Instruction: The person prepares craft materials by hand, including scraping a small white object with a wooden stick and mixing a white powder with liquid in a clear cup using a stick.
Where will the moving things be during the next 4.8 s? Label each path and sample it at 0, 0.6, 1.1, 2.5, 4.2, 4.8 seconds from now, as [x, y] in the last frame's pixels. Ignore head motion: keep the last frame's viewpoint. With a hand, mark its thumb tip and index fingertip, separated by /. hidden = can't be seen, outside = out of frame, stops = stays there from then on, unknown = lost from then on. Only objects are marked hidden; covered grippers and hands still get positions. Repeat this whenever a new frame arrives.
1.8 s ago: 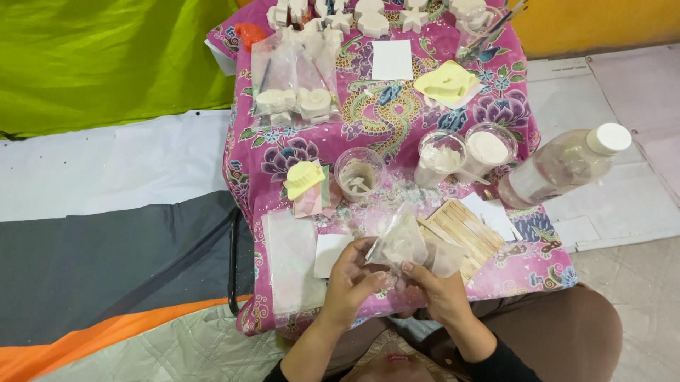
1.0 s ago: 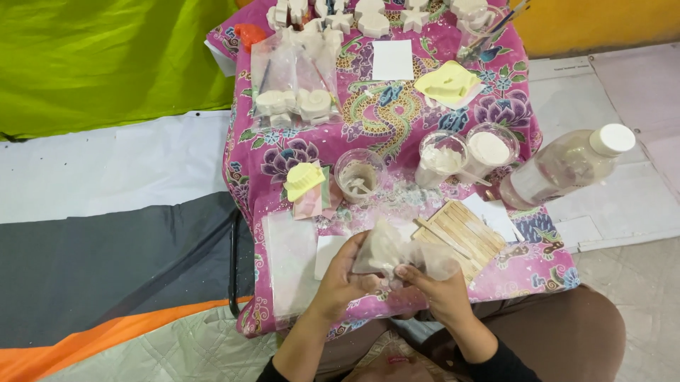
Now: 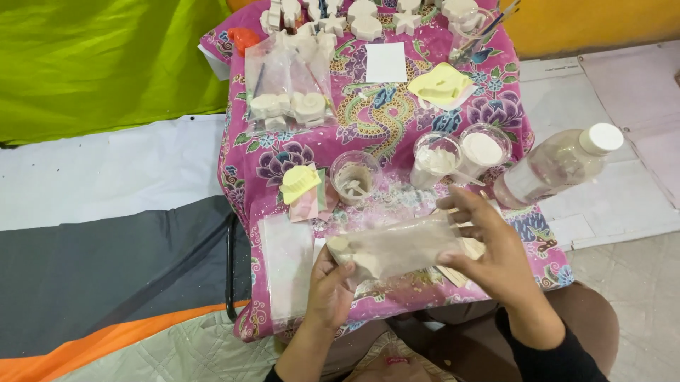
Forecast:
clear plastic bag with white plaster figures: [395, 250] [394, 259] [399, 226] [398, 234] [384, 213] [384, 222]
blue-handled paintbrush: hidden hidden hidden [492, 15] [533, 177] [375, 213]
left hand: [351, 266]/[347, 241] [330, 288]/[368, 264] [385, 279]/[384, 256] [351, 241]/[370, 234] [323, 226]/[345, 213] [329, 228]/[348, 219]
right hand: [435, 259]/[450, 187] [415, 225]/[412, 216] [432, 186]/[428, 159] outside [630, 160]/[624, 174] [424, 210]/[426, 209]

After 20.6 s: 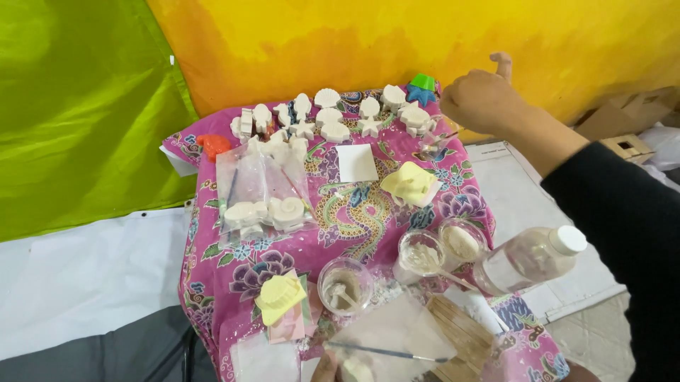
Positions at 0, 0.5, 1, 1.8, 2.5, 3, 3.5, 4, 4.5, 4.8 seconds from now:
clear plastic bag with white plaster figures: hidden [395, 346] [392, 371] [410, 374] [409, 364] [405, 346] [263, 157] [268, 170] [273, 178] [276, 177]
blue-handled paintbrush: hidden [394, 357] [395, 361] outside [421, 372] [414, 353] [265, 177] [268, 172] [269, 181] [269, 182]
thin paintbrush: [442, 119] [458, 339] [406, 352] hidden hidden hidden hidden hidden hidden hidden
right hand: [452, 101]/[464, 119] [474, 348]/[461, 335] [425, 351]/[421, 348] outside/[455, 352] [411, 381]/[399, 371] outside/[389, 379] [281, 211]/[282, 193] [284, 187]/[285, 181] [285, 191]/[292, 187] [286, 193]/[297, 173]

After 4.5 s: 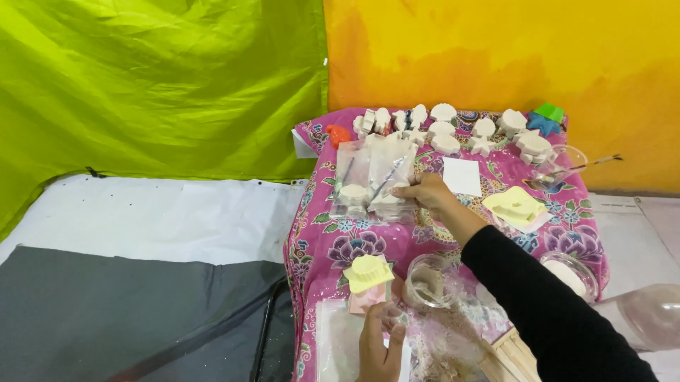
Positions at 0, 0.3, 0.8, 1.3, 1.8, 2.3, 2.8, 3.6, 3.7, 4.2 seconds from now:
clear plastic bag with white plaster figures: [391, 177] [393, 178] [402, 190] stops
blue-handled paintbrush: [387, 179] [386, 181] [395, 190] stops
clear plastic mixing cup: [430, 282] [430, 282] [430, 282] [430, 282] [460, 349] [459, 346] [459, 352] [472, 332] [481, 337] [491, 342]
plaster-coated stirring stick: [427, 292] [427, 292] [427, 292] [427, 292] [461, 360] [470, 336] [472, 341] [474, 348] [477, 347] [507, 353]
translucent plastic spoon: [580, 327] [580, 327] [580, 327] [580, 327] [580, 327] [580, 327] [580, 327] [568, 329] [566, 322] [559, 301]
left hand: [401, 325]/[394, 305] [402, 326]/[395, 306] [414, 342]/[412, 335] [478, 333]/[426, 264] outside/[461, 325] [493, 376]/[467, 315] [487, 376]/[455, 307] [511, 367]/[476, 307] [515, 368]/[487, 308] [516, 368]/[502, 296]
right hand: [397, 192]/[403, 190] [397, 194]/[409, 179] [449, 175]/[459, 176] outside outside/[479, 379] [493, 341]/[491, 340] [498, 369]/[492, 349] [560, 335]/[571, 318] [560, 324]/[563, 318] [565, 312]/[561, 302]

